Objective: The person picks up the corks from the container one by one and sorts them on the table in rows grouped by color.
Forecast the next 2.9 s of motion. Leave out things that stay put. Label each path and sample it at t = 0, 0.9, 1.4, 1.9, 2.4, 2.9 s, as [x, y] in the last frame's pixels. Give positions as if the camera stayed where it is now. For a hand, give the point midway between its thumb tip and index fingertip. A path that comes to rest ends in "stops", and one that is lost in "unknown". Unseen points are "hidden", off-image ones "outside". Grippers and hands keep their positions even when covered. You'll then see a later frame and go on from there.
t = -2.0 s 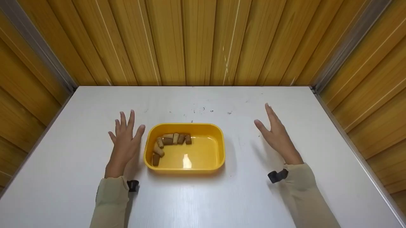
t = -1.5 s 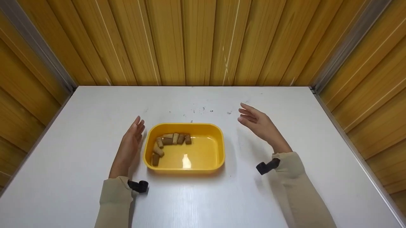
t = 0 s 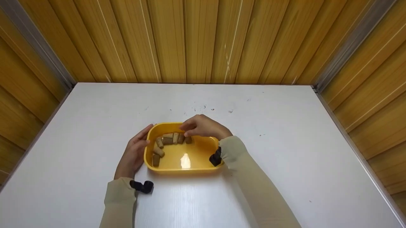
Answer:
light tan cork: [176, 138] [176, 138] [176, 142] [177, 144] stops
right hand: [186, 134] [180, 144] [180, 146] [181, 147] stops

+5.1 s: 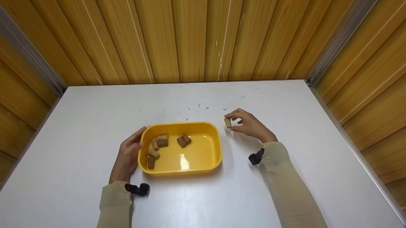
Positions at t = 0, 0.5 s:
light tan cork: [228, 123] [236, 127]
right hand: [231, 126] [239, 129]

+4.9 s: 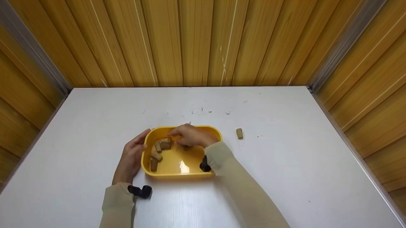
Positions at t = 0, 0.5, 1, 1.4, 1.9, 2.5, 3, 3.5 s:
light tan cork: [166, 140] [166, 141] [168, 143] [173, 147] [174, 148] [177, 142] [184, 135] [194, 127]
right hand: [174, 141] [173, 145] [173, 146] [176, 151] [175, 152] [180, 146] [188, 138] [199, 130]

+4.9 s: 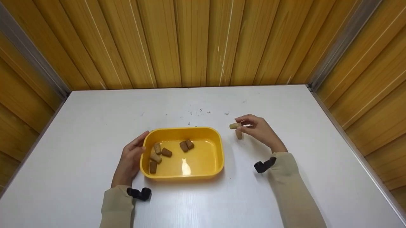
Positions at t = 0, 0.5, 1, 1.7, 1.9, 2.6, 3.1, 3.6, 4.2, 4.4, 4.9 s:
light tan cork: [235, 125] [248, 131] [248, 133] stops
right hand: [241, 126] [250, 128] [252, 131] [251, 131] [250, 131] [251, 130] [251, 129] [251, 125] [237, 122] [230, 122] [214, 123]

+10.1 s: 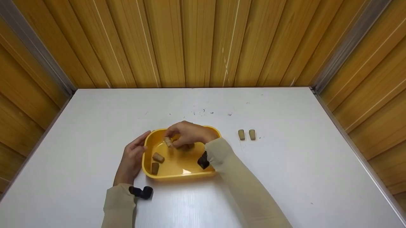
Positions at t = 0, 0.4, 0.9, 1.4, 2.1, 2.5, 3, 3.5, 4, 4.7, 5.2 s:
light tan cork: [168, 142] [177, 135] [191, 128] [207, 125] [231, 125] [244, 125] [255, 127] [261, 133] stops
right hand: [172, 144] [180, 138] [195, 131] [212, 128] [234, 127] [249, 127] [260, 129] [266, 133] stops

